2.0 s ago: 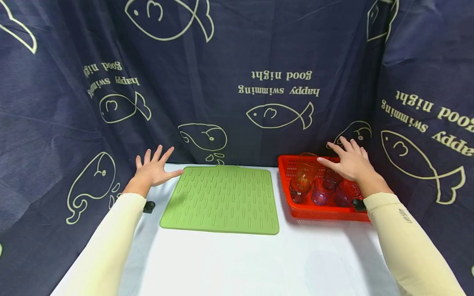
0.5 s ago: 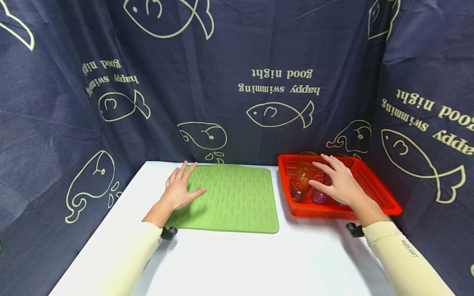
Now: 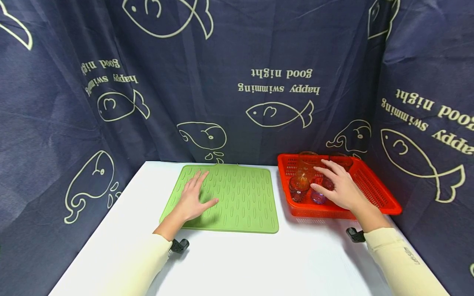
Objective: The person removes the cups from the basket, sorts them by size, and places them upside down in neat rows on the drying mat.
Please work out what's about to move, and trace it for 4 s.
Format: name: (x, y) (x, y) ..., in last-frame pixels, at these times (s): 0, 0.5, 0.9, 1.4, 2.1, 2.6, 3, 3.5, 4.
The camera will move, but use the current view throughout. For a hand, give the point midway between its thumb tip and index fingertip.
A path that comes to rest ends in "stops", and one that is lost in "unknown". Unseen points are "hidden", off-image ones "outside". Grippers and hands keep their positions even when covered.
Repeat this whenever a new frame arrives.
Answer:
left hand: (213, 186) (225, 194) (234, 199) (241, 204) (251, 209) (257, 212) (260, 214) (263, 215) (265, 215)
right hand: (315, 178) (320, 181) (327, 180) (337, 179) (345, 180) (347, 184) (347, 186) stops

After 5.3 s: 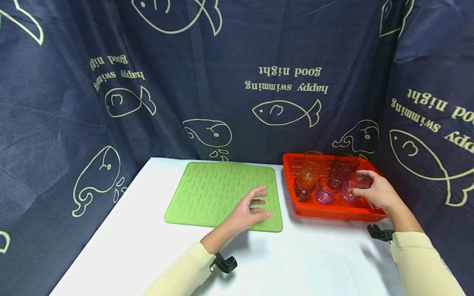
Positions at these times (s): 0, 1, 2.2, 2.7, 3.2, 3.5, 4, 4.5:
small clear blue-tinted glass: (354, 187) (344, 183) (301, 186) (291, 188) (287, 190) (287, 190) (284, 190) (277, 194)
left hand: (270, 201) (270, 193) (282, 189) (283, 188) (284, 189) (282, 188) (275, 188) (268, 193)
right hand: (355, 183) (341, 180) (299, 186) (289, 191) (283, 193) (283, 192) (284, 190) (282, 195)

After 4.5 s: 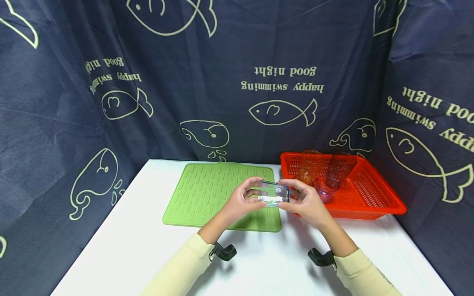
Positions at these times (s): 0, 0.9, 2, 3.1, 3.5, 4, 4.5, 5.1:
small clear blue-tinted glass: (274, 194) (262, 190) (241, 181) (230, 173) (224, 172) (216, 171) (212, 172) (206, 173)
left hand: (265, 193) (248, 192) (196, 204) (176, 211) stops
right hand: (280, 195) (268, 192) (246, 181) (232, 172) (226, 170) (218, 168) (211, 168) (207, 168)

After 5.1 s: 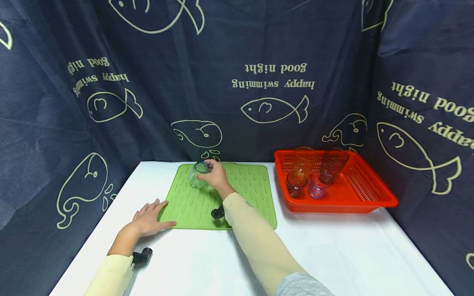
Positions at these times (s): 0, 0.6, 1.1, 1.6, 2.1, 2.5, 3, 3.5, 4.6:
right hand: (200, 169) (196, 171) (194, 172) (194, 172) (195, 174) (203, 175) (214, 180) (228, 189) (282, 198)

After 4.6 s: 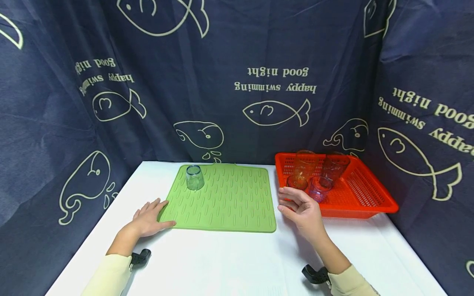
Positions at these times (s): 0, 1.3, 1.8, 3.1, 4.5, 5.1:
right hand: (282, 200) (326, 175) (325, 177) (323, 185) (326, 181) (327, 179)

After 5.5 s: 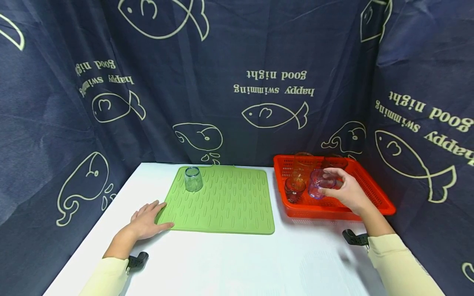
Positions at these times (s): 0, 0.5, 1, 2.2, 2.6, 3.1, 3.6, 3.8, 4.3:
small clear blue-tinted glass: (319, 184) (312, 186) (301, 189) (270, 199) (261, 201) (256, 203) (255, 204) stops
left hand: (168, 216) (171, 213) (185, 204) (232, 201) (239, 199) (246, 202) (250, 203) (250, 203) (243, 202)
right hand: (323, 180) (314, 183) (301, 187) (270, 198) (259, 201) (254, 205) (250, 207) (249, 207) (254, 202)

